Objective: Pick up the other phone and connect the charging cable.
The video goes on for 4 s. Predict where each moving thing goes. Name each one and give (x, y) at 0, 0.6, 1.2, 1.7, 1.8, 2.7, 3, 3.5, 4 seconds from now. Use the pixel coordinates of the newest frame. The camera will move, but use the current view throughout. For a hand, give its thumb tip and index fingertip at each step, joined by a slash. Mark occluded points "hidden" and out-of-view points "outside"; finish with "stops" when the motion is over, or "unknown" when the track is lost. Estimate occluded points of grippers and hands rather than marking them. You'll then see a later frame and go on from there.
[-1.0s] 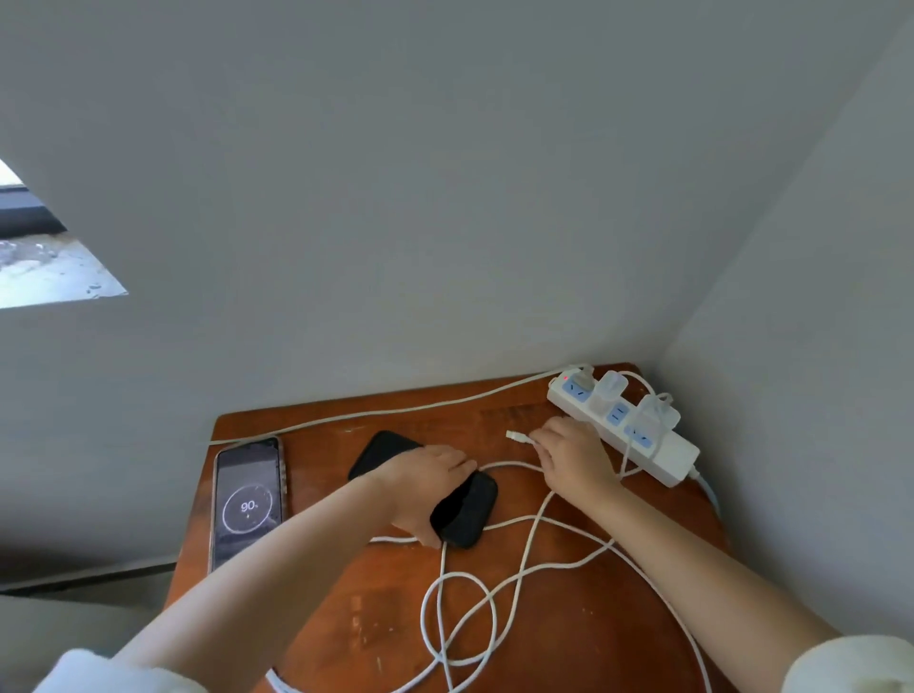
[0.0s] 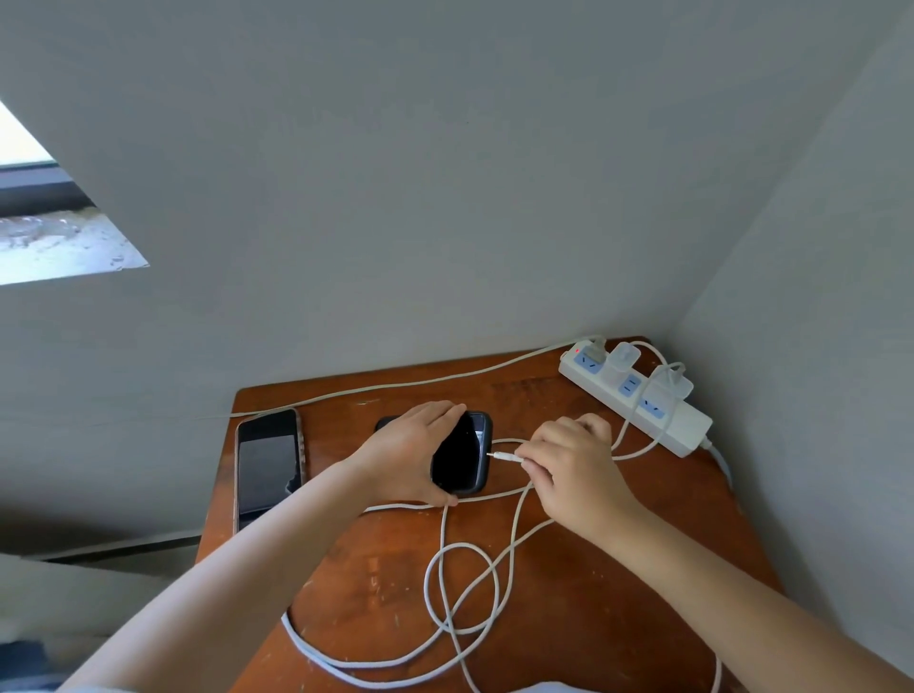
black-cased smartphone: (433, 454) (432, 450) (441, 456) (437, 451) (439, 452) (450, 455) (464, 449) stops
white charging cable: (507, 457) (511, 446) (517, 448) (518, 450) (519, 451) (472, 529) stops
left hand: (463, 494)/(466, 397) (476, 481)/(462, 389) (484, 490)/(472, 395) (482, 485)/(474, 392) (483, 484)/(478, 391) (440, 480)/(496, 463) (454, 480)/(512, 461) (409, 468)/(385, 433) (414, 475)/(387, 437)
right hand: (533, 483)/(523, 467) (527, 433)/(517, 434) (529, 433)/(519, 432) (536, 471)/(528, 461) (541, 472)/(532, 460) (533, 480)/(523, 452) (531, 473)/(525, 439) (534, 483)/(532, 451) (534, 482)/(532, 450)

